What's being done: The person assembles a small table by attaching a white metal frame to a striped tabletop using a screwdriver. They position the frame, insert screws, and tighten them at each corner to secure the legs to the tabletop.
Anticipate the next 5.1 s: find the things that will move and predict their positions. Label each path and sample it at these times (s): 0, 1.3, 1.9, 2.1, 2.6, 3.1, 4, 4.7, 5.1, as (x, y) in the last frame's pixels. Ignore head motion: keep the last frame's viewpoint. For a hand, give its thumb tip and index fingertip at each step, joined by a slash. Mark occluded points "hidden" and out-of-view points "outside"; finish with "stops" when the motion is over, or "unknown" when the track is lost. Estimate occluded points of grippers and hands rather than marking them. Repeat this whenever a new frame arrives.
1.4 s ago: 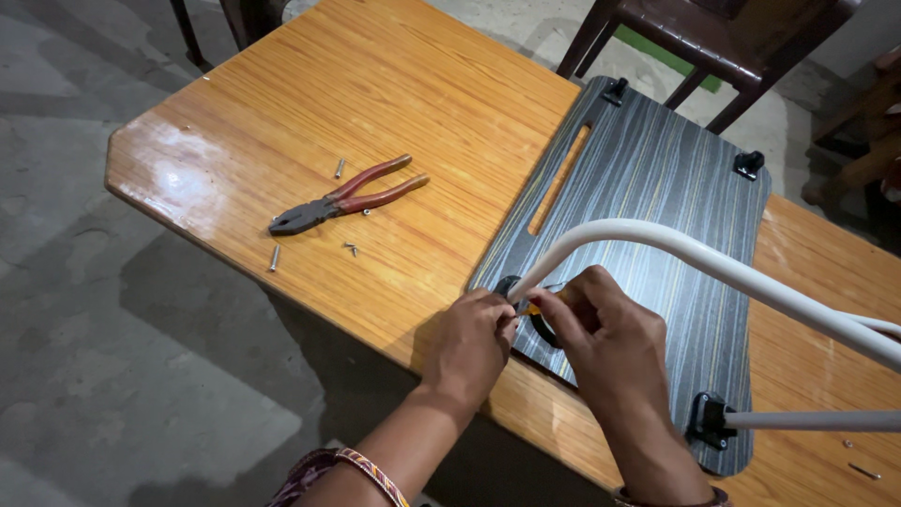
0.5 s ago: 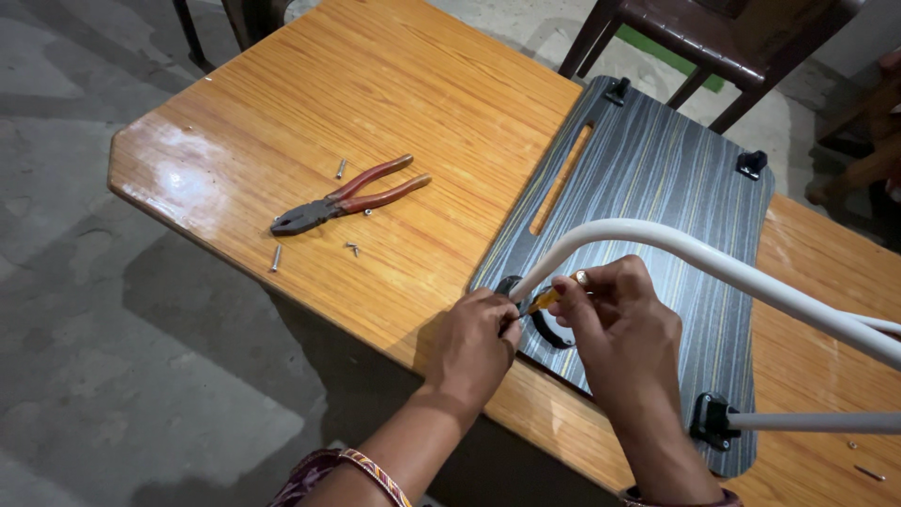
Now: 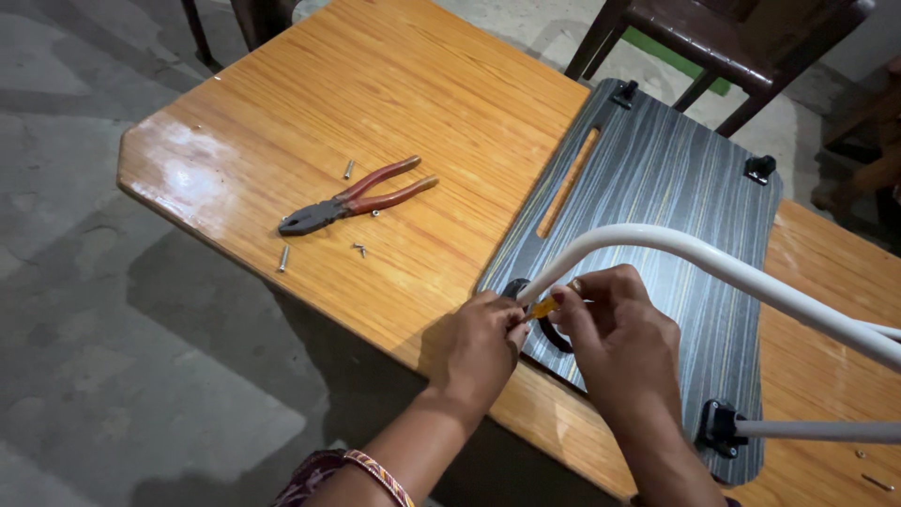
small yellow screwdriver: (546, 306) (606, 316) (549, 293) (547, 291) (549, 290) (549, 293) hidden hidden hidden
left hand: (526, 325)/(527, 314) (511, 321)/(508, 313) (505, 316)/(497, 308) (502, 318)/(501, 304) (505, 323)/(504, 314) (504, 324)/(502, 314) (508, 329)/(502, 312) (501, 331)/(499, 318) (511, 325)/(507, 313)
right hand: (565, 295)/(578, 293) (628, 280)/(611, 276) (534, 310)/(534, 284) (525, 310)/(519, 282) (524, 309)/(520, 291) (522, 313)/(523, 299) (514, 318)/(507, 296) (521, 332)/(535, 298) (521, 331)/(528, 302)

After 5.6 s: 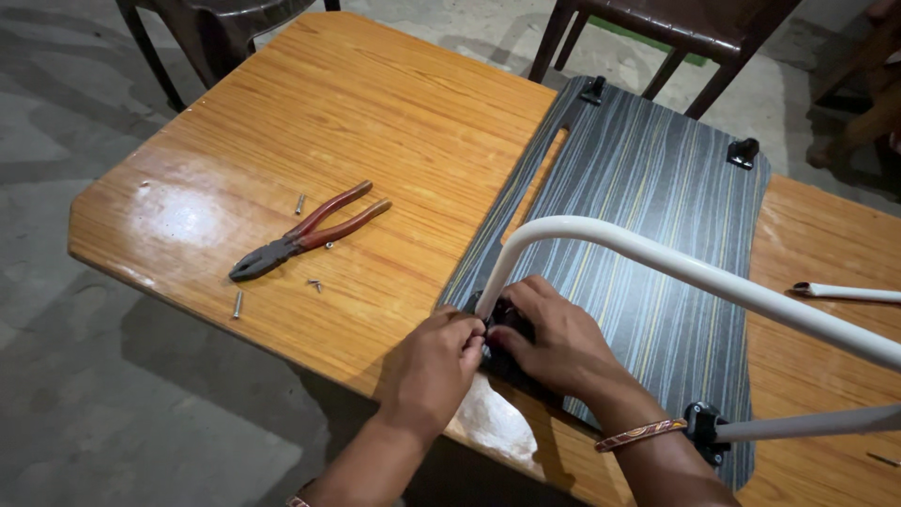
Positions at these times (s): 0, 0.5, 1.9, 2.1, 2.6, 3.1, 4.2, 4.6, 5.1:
left hand: (479, 341)/(478, 332) (482, 338)/(481, 331) (482, 342)/(470, 315) (480, 339)/(493, 281) (487, 335)/(504, 277) (477, 338)/(496, 286) (490, 333)/(503, 283) (491, 335)/(498, 284) (488, 338)/(501, 296)
right hand: (494, 336)/(496, 313) (492, 336)/(497, 313) (493, 333)/(499, 309) (491, 333)/(494, 304) (492, 335)/(501, 312) (495, 335)/(506, 308) (572, 305)/(552, 286) (576, 324)/(584, 306) (553, 318)/(554, 303)

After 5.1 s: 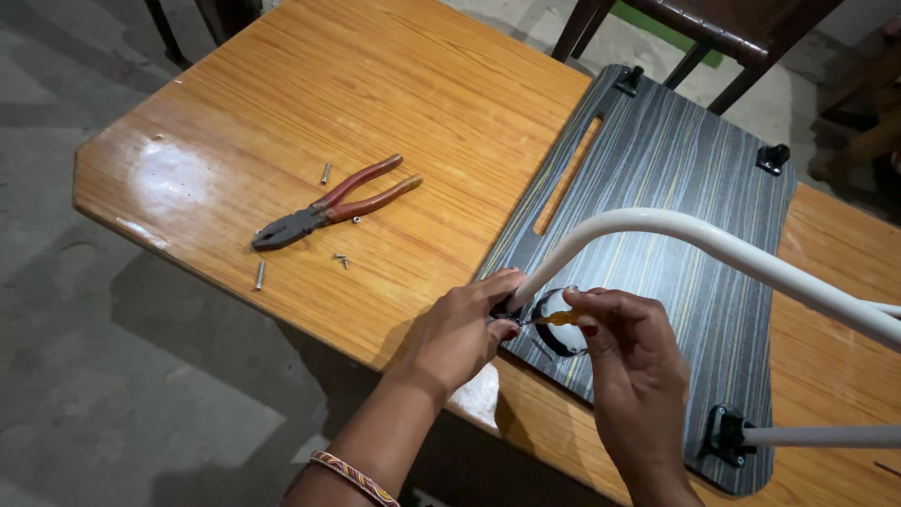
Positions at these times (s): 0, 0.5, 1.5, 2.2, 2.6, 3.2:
left hand: (508, 334)/(522, 292) (512, 332)/(525, 287) (504, 328)/(531, 281) (510, 327)/(507, 294) (514, 322)/(509, 286) (516, 335)/(511, 313)
right hand: (586, 321)/(587, 305) (598, 318)/(601, 303) (581, 317)/(577, 301) (575, 318)/(568, 300) stops

